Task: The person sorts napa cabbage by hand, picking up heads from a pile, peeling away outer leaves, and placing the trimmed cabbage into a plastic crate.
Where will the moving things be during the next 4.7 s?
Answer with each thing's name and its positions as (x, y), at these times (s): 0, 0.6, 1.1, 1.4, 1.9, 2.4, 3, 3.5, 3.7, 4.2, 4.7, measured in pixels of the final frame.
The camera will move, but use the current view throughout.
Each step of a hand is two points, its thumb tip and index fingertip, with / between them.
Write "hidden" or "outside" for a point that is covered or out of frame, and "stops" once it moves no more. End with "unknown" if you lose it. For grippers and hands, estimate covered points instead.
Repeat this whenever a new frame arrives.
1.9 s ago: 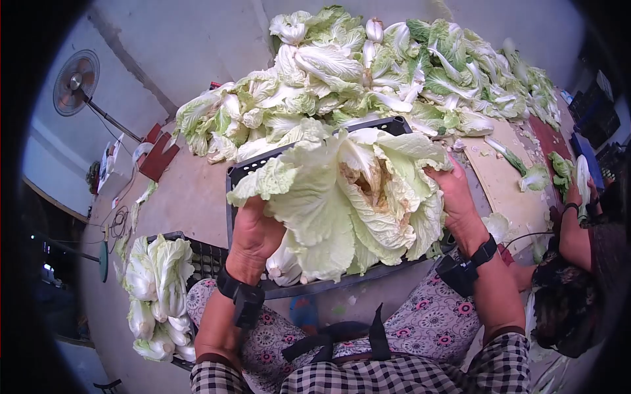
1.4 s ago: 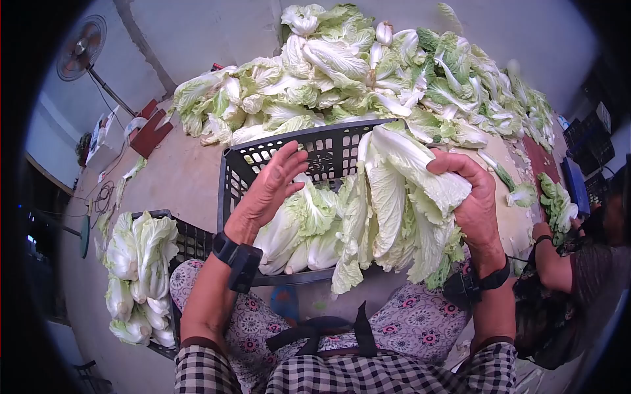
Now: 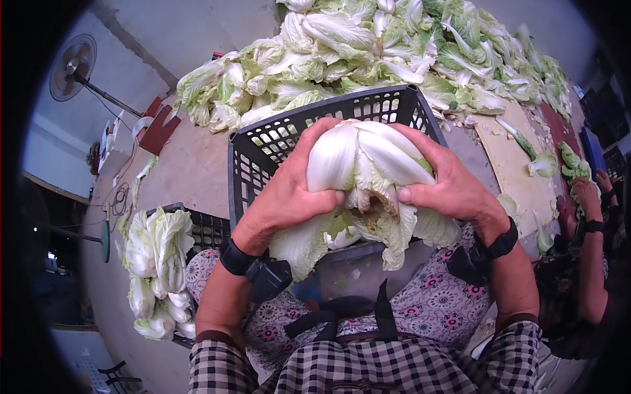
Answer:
napa cabbage with rotten brown core: (365, 187) (307, 204) (332, 220) (331, 243) (323, 250) (346, 201) (359, 198) (476, 168) (529, 178) (514, 173) (424, 84)
torn cabbage leaf: hidden hidden hidden (405, 164) (481, 102) (521, 168) hidden hidden hidden hidden hidden
left hand: (338, 192)/(341, 123) (348, 196)/(341, 134) (349, 202)/(344, 142) (349, 207)/(359, 157) (332, 228)/(350, 174) (304, 155)/(307, 127) (324, 156)/(327, 131) (345, 163)/(361, 159) (335, 167)/(350, 165) (336, 176)/(346, 175) (342, 190)/(343, 187)
right hand: (400, 195)/(389, 127) (382, 185)/(392, 131) (385, 190)/(390, 126) (409, 154)/(406, 117) (493, 113)/(494, 94) (513, 181)/(515, 173) (412, 166)/(402, 145) (560, 160)/(554, 130) (585, 191)/(587, 169) (537, 164)/(535, 153) (505, 143)/(501, 141)

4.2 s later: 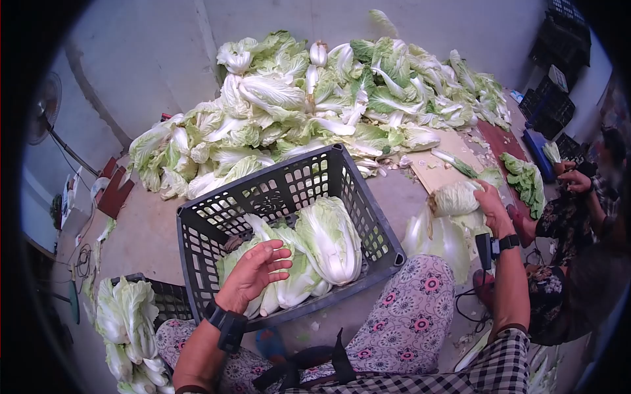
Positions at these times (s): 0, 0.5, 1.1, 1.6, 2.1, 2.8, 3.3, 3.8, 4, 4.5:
napa cabbage with rotten brown core: (456, 200) (356, 134) stops
pale green napa cabbage: (246, 271) (246, 271) (245, 272) (230, 271) outside (499, 244) (504, 258) (503, 255) (498, 255) (488, 249)
left hand: (269, 247)/(280, 244) (281, 255)/(283, 252) (253, 289)/(234, 264) (224, 264)/(224, 242) (231, 279)/(292, 282) (285, 302)/(289, 291) (302, 266)/(302, 255) (291, 299)/(300, 267) (276, 313)/(284, 279) (283, 316)/(287, 279)
right hand: (471, 191)/(468, 180) (432, 182)/(430, 180) (384, 217)/(384, 194) (373, 233)/(363, 196) (343, 319)/(315, 282) (497, 250)/(496, 240) (507, 264)/(507, 255) (510, 264)/(509, 254) (512, 262)/(509, 252) (501, 254)/(500, 249)

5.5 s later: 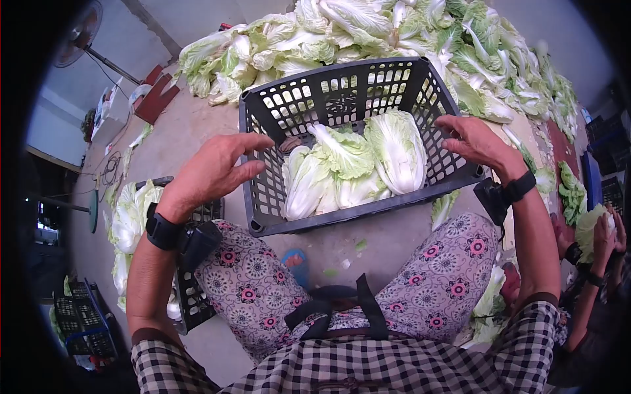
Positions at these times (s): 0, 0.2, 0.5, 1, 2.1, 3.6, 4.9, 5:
large white napa cabbage: (396, 151) (396, 151) (397, 152) (396, 154) (331, 107) (355, 111) (366, 107) (368, 107)
left hand: (264, 169)/(268, 148) (265, 191)/(276, 174) (249, 152)/(259, 137) (278, 174)/(286, 157) (310, 96)/(309, 54) (331, 89)/(318, 62) (351, 104)/(331, 62) (351, 101)/(328, 58)
right hand: (449, 145)/(443, 123) (436, 136)/(430, 122) (398, 165)/(422, 160) (392, 156)/(406, 171) (345, 134)/(352, 62) (386, 92)/(408, 41) (397, 104)/(398, 75) (397, 98)/(394, 76)

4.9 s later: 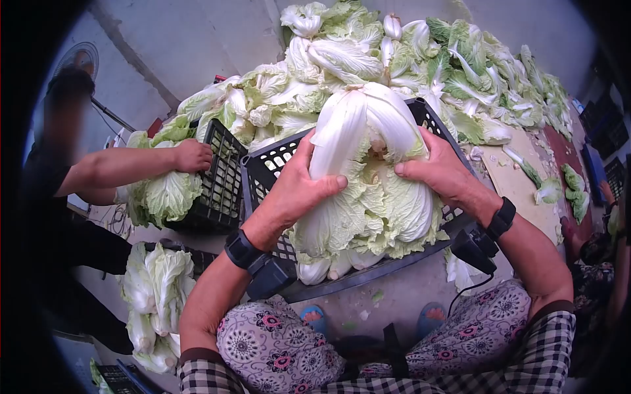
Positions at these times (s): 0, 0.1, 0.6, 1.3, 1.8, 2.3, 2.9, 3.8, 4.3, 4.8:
large white napa cabbage: (367, 172) (369, 172) (386, 168) (436, 149) (476, 102) (457, 112) hidden hidden hidden hidden
napa cabbage with dark green leaves: hidden hidden hidden (370, 224) (370, 224) (370, 224) (370, 224) (387, 189) (504, 150) (534, 220)
white napa cabbage with pale leaves: (313, 266) (313, 266) (313, 266) (313, 266) (313, 266) (313, 266) (313, 266) (313, 266) (322, 231) (328, 238)
left hand: (352, 182)/(327, 130) (351, 179)/(323, 127) (360, 190)/(336, 135) (354, 181)/(330, 142) (345, 186)/(343, 170) (350, 213)/(351, 202) (299, 258)/(315, 241) (380, 147)/(380, 130) (314, 279)/(333, 262) (301, 268)/(330, 256)
right hand: (397, 171)/(395, 134) (397, 167)/(392, 137) (416, 159)/(409, 125) (462, 137)/(452, 118) (517, 85)/(500, 79) (479, 121)/(476, 117) (386, 208)/(377, 191) (394, 189)/(379, 152) (527, 142)/(520, 132) (548, 212)/(543, 212)

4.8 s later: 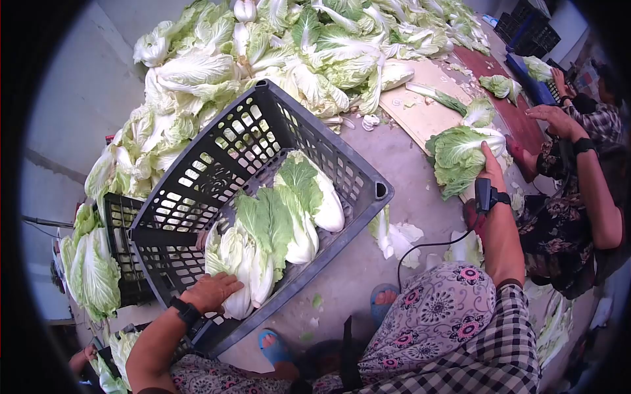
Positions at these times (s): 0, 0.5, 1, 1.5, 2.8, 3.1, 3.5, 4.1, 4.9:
napa cabbage with dark green leaves: (465, 158) (449, 177) (449, 177) (449, 177) (449, 177) (449, 177) (449, 177) hidden hidden
white napa cabbage with pale leaves: (233, 271) (224, 270) (198, 265) (176, 295) (207, 244) (405, 73) (478, 145) (450, 150) (450, 150)
slender green-tipped napa cabbage: (264, 244) (264, 244) (264, 244) (264, 244) (264, 244) (264, 244) (264, 244) (255, 249) (225, 274)
left hand: (222, 310)/(242, 288) (231, 295)/(239, 292) (197, 276)/(192, 252) (136, 297)/(145, 224) (115, 236)/(183, 162) (203, 229)/(216, 209) (224, 243)/(227, 238) (260, 288)/(245, 272) (172, 323)/(203, 311)
right hand: (481, 144)/(474, 145) (438, 145)/(436, 140) (351, 153)/(348, 127) (182, 295)/(165, 213) (213, 214)/(211, 151) (457, 64)/(425, 54) (492, 139)/(487, 139) (402, 112)/(402, 103) (246, 297)/(156, 260)

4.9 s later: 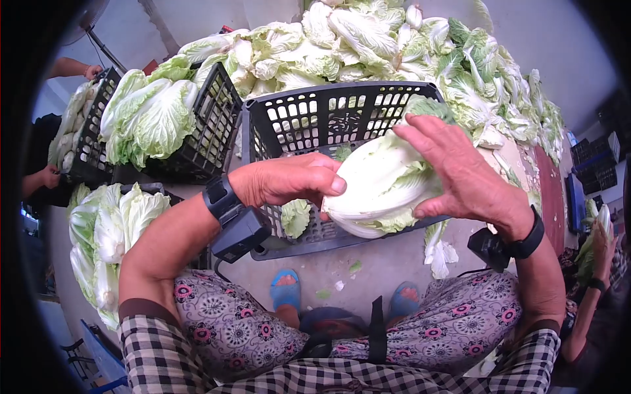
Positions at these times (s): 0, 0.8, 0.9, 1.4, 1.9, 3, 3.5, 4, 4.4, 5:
slender green-tipped napa cabbage: (386, 182) (402, 159) (404, 159) (400, 160) (398, 139) (511, 219) (498, 208) stops
black plastic crate: (345, 167) (345, 167) (345, 167) (345, 167) (345, 167) (345, 167) (345, 167) (345, 167) (350, 173) (356, 191)
left hand: (347, 181)/(359, 196) (372, 168)/(386, 135) (372, 169)/(387, 134) (380, 162)/(396, 118) (405, 88)/(408, 80) (364, 174)/(361, 178) (372, 171)/(370, 175) (353, 189)/(359, 178) (323, 257)/(350, 230) (313, 275)/(331, 248)
right hand: (425, 199)/(406, 125) (441, 160)/(431, 144) (446, 161)/(432, 140) (452, 164)/(420, 140) (377, 177)/(382, 133) (522, 206)/(518, 205) (524, 191)/(523, 191) (439, 170)/(434, 153) (401, 222)/(409, 218) (380, 221)/(363, 219)

